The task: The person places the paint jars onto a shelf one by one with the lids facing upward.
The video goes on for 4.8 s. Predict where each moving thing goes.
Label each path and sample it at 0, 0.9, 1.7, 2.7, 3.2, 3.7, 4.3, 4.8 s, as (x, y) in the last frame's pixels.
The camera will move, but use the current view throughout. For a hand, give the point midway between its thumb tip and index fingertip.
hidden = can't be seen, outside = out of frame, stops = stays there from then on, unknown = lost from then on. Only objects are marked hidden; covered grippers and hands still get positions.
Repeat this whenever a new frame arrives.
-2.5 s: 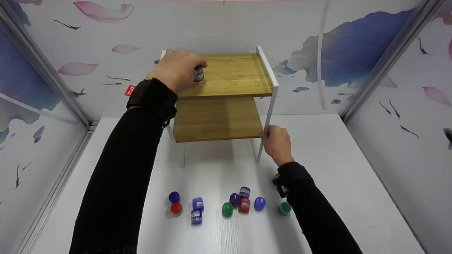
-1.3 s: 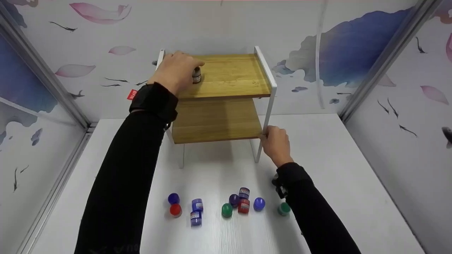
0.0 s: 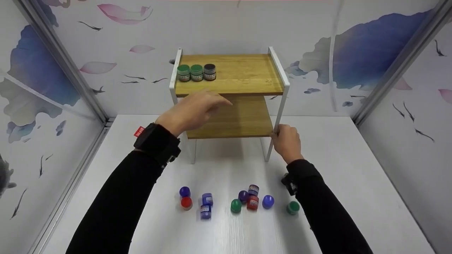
dark blue paint jar: (184, 192) (184, 192) (184, 192) (191, 189) (193, 186) (192, 184) (193, 184) (195, 181)
left hand: (228, 109) (214, 154) (189, 190) (198, 190) (200, 187) (198, 187) (199, 186) (203, 183)

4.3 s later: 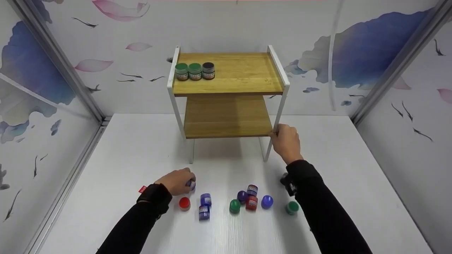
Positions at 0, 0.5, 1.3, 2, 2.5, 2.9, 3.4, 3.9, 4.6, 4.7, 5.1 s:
dark blue paint jar: (191, 185) (193, 181) (196, 179) (198, 174) (203, 167) (208, 159) (216, 144) (230, 129) (234, 100) (234, 93) (230, 76)
left hand: (197, 187) (202, 184) (203, 179) (208, 175) (211, 168) (217, 160) (222, 144) (237, 131) (242, 103) (242, 97) (237, 78)

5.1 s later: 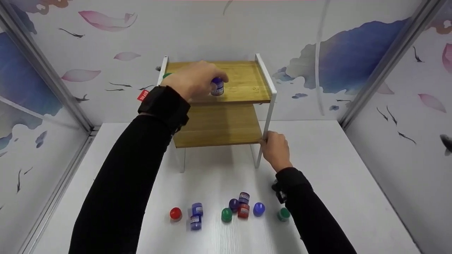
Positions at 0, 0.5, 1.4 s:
left hand: (224, 88) (217, 79) (216, 81)

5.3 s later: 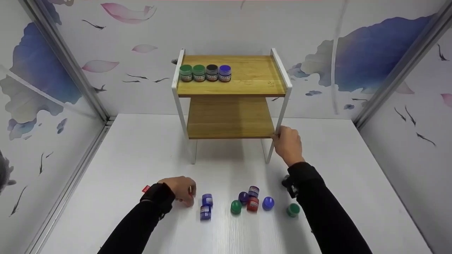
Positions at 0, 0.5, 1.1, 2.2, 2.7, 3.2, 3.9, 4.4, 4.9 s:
red paint jar: (189, 196) (189, 193) (192, 189) (196, 191) (196, 189) (197, 185) (205, 179) (211, 173) (219, 165)
left hand: (196, 201) (195, 199) (199, 192) (202, 191) (202, 189) (205, 184) (213, 178) (220, 173) (228, 166)

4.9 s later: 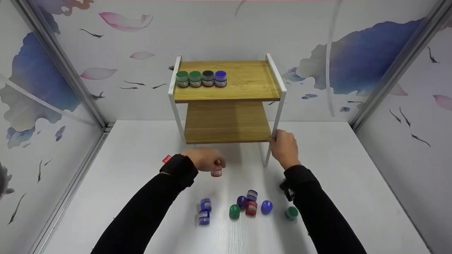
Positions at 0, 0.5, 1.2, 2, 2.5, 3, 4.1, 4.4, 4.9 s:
red paint jar: (216, 169) (228, 157) (235, 136) (241, 91) (236, 78) stops
left hand: (226, 170) (236, 159) (243, 137) (249, 92) (244, 81) (242, 78) (245, 80) (243, 95) (239, 127)

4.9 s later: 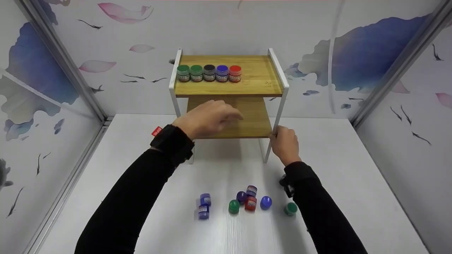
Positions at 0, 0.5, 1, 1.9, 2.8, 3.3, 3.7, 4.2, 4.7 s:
blue paint jar: (205, 200) (205, 200) (205, 200) (205, 200) (209, 196) (210, 193) (211, 193) stops
left hand: (240, 123) (229, 142) (220, 164) (215, 200) (216, 197) (216, 194) (217, 194) (217, 193) (219, 191)

